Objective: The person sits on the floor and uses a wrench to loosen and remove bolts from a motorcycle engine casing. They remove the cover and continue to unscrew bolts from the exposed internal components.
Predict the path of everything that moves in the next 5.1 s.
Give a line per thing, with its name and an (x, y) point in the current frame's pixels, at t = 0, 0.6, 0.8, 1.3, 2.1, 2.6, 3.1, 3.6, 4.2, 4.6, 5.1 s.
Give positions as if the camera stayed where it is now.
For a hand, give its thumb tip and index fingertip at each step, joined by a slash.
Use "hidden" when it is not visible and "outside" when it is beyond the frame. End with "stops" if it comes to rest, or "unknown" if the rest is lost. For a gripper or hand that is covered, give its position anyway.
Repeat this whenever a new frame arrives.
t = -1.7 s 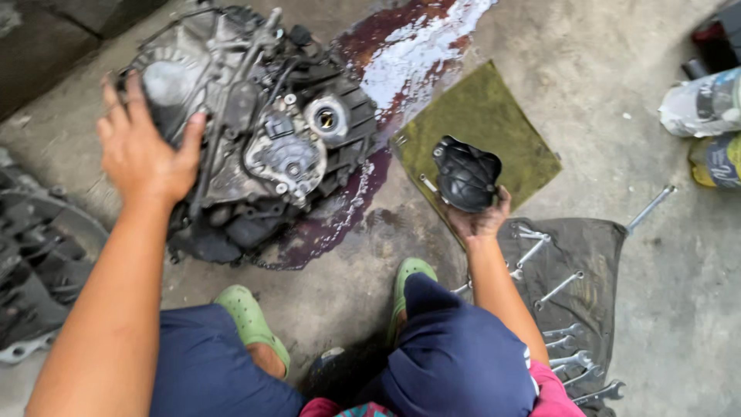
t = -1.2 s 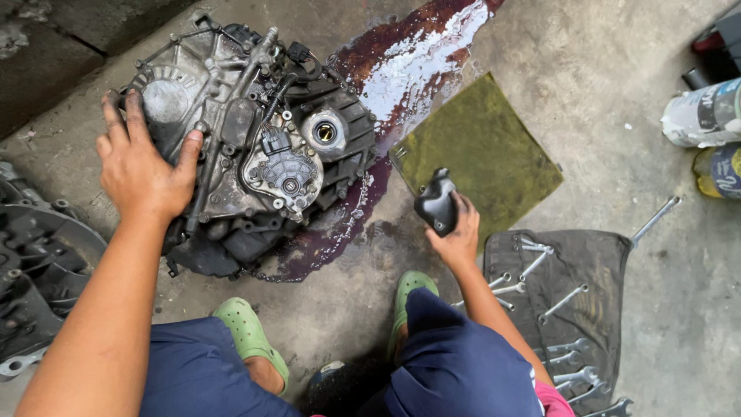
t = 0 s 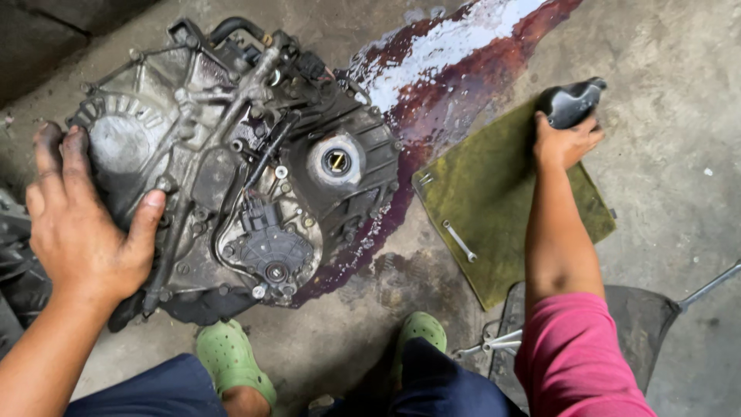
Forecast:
black plastic cover: (570, 103) (545, 106) stops
short silver combination wrench: (460, 241) (450, 241) (455, 247) (444, 260) (269, 328) (246, 341) (253, 330) (250, 342) (242, 352) (255, 341) (263, 334)
left hand: (165, 197)/(74, 135) (175, 183)/(87, 125) (181, 166)/(88, 107) (195, 153)/(102, 96) (202, 146)/(114, 88) (199, 144)/(109, 86) (199, 142)/(105, 84) (206, 155)/(102, 90) (200, 165)/(98, 102) (185, 155)/(100, 98) (270, 257)/(290, 231)
right hand: (537, 108)/(605, 101) (454, 229)/(473, 220) (456, 241)/(470, 227) (457, 232)/(459, 221) (325, 269)/(318, 273) (316, 248)/(302, 268) (313, 235)/(292, 265) (313, 243)/(297, 291) (305, 254)/(291, 304) (304, 269)/(283, 285) (299, 254)/(280, 258)

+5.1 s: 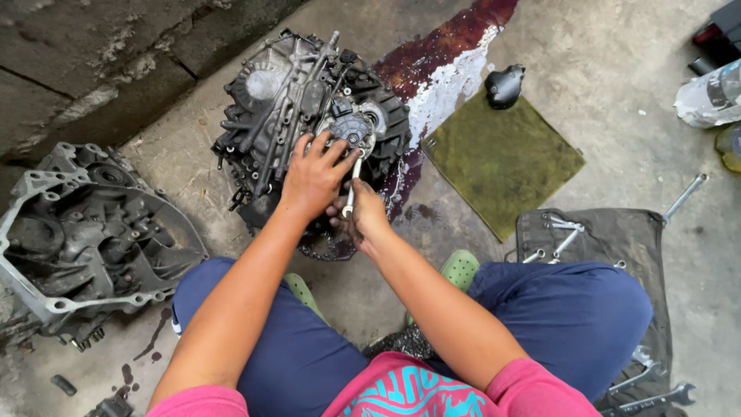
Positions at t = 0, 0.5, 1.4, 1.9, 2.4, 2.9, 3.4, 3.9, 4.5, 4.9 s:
short silver combination wrench: (353, 185) (357, 181) (372, 179) (387, 172) (389, 179) (385, 184) (388, 179) (389, 171) stops
long silver combination wrench: (537, 267) (537, 267) (537, 267) (537, 267) (537, 267) (537, 267) (533, 260) (563, 179) (430, 200) (427, 217)
left hand: (341, 175)/(354, 150) (350, 178)/(356, 151) (367, 188)/(373, 166) (386, 181)/(380, 159) (409, 184)/(398, 179) (407, 182)/(393, 186) (408, 177)/(396, 178) (407, 168)/(398, 169) (402, 177)/(399, 171) (406, 170)/(398, 170)
right hand: (357, 178)/(344, 185) (352, 190)/(346, 199) (376, 195)/(376, 196) (397, 178)/(402, 184) (458, 197)/(455, 203) (541, 268)/(540, 282) (528, 244)/(525, 250) (571, 155)/(542, 167) (429, 214)/(424, 225) (426, 226)/(426, 228)

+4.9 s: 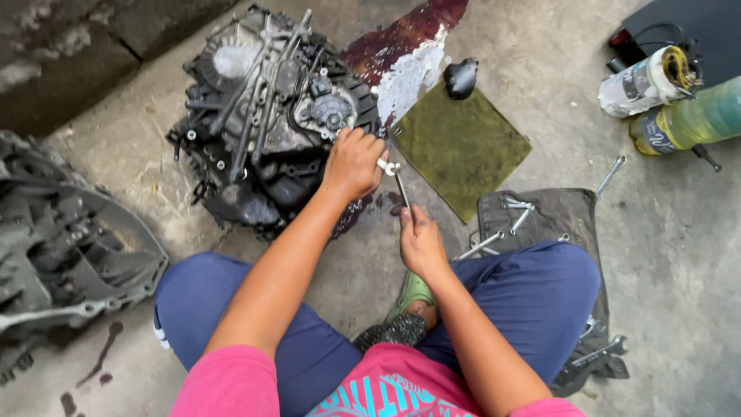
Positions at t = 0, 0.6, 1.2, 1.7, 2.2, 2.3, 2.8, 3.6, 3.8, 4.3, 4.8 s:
short silver combination wrench: (373, 156) (372, 153) (376, 138) (369, 154) (364, 156) (363, 158) (368, 157) (366, 157) (366, 159) (370, 137) (378, 139)
long silver combination wrench: (405, 202) (414, 187) (431, 147) (417, 179) (408, 191) (403, 198) (412, 192) (411, 194) (413, 196) (426, 124) (435, 158)
left hand: (385, 154)/(377, 154) (383, 162)/(377, 161) (400, 124)/(390, 143) (400, 139)/(387, 155) (400, 159)/(378, 167) (400, 167)/(377, 171) (401, 152)/(382, 166) (407, 157)/(381, 167) (406, 152)/(380, 167) (388, 122)/(384, 127) (410, 142)/(395, 148)
right hand: (406, 209)/(404, 212) (413, 192)/(423, 201) (430, 156)/(442, 158) (417, 180)/(427, 190) (408, 197)/(409, 209) (402, 206)/(406, 223) (408, 199)/(416, 209) (406, 200)/(415, 215) (406, 203)/(418, 216) (425, 135)/(443, 138) (427, 165)/(437, 171)

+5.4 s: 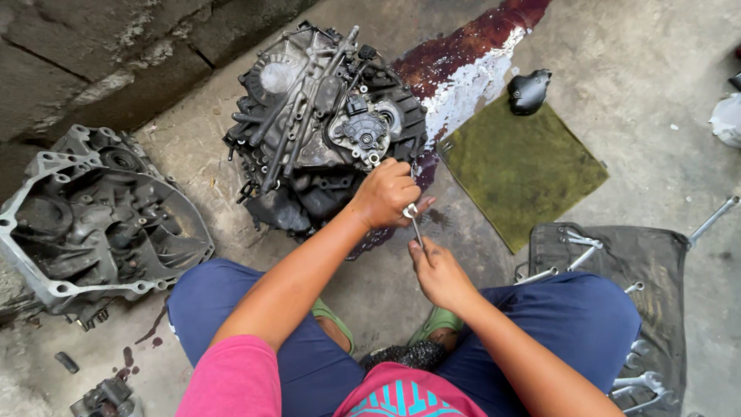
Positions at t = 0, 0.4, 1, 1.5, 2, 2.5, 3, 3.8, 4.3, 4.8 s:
short silver combination wrench: (394, 186) (389, 183) (428, 163) (407, 168) (400, 174) (405, 171) (406, 170) (416, 121) (376, 206) (371, 202)
long silver combination wrench: (420, 241) (412, 240) (472, 185) (449, 206) (425, 223) (433, 219) (441, 218) (468, 115) (415, 252) (389, 260)
left hand: (430, 200)/(403, 202) (426, 200)/(400, 200) (453, 171)/(446, 170) (431, 179)/(418, 181) (422, 191)/(417, 187) (425, 180)/(420, 184) (430, 174)/(423, 179) (437, 119)/(427, 107) (397, 226)/(390, 221) (382, 228)/(372, 221)
right hand: (414, 244)/(419, 256) (407, 243)/(407, 256) (463, 188)/(464, 197) (446, 213)/(445, 222) (416, 233)/(417, 241) (427, 218)/(429, 232) (434, 215)/(443, 233) (465, 120)/(476, 122) (420, 234)/(407, 256) (399, 240)/(386, 260)

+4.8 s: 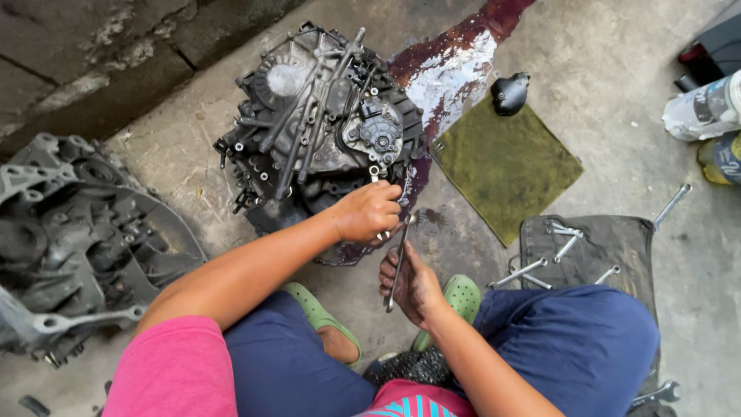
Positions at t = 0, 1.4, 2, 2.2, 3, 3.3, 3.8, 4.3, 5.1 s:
short silver combination wrench: (379, 205) (358, 204) (366, 208) (366, 207) (354, 204) (353, 204) (354, 198) stops
long silver combination wrench: (399, 263) (343, 278) (334, 277) (329, 276) (333, 280) (321, 273) (317, 259) (317, 251) (322, 264)
left hand: (390, 231)/(382, 224) (382, 225)/(361, 221) (379, 239)/(363, 225) (378, 237)/(368, 222) (355, 182)/(362, 200) (361, 177)/(358, 208) (362, 172)/(355, 204) (358, 163)/(349, 197) (358, 167)/(352, 200)
right hand: (408, 242)/(396, 263) (357, 258)/(341, 278) (351, 258)/(331, 275) (350, 255)/(329, 272) (348, 252)/(334, 273) (339, 248)/(320, 265) (339, 237)/(318, 262) (335, 230)/(315, 257) (343, 233)/(322, 261)

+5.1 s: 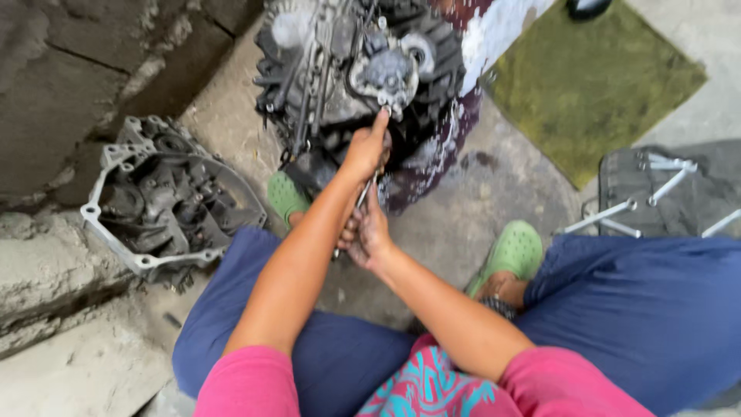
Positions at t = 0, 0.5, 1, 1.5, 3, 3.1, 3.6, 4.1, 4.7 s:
short silver combination wrench: (380, 141) (383, 144) (398, 134) (384, 138) (336, 133) (339, 136) stops
long silver combination wrench: (354, 213) (374, 220) (442, 179) (397, 209) (354, 203) (349, 202) (325, 201) (311, 195) (318, 199)
left hand: (384, 110)/(383, 146) (380, 109)/(389, 143) (379, 99)/(399, 131) (382, 101)/(385, 138) (353, 114)/(337, 140) (354, 115)/(340, 140) (356, 111)/(347, 137) (358, 116)/(357, 143) (355, 118)/(351, 146)
right hand: (373, 181)/(355, 210) (392, 182)/(389, 219) (438, 164)/(435, 184) (396, 182)/(393, 201) (362, 182)/(350, 204) (359, 181)/(347, 202) (334, 180)/(321, 203) (319, 173)/(296, 161) (329, 176)/(300, 175)

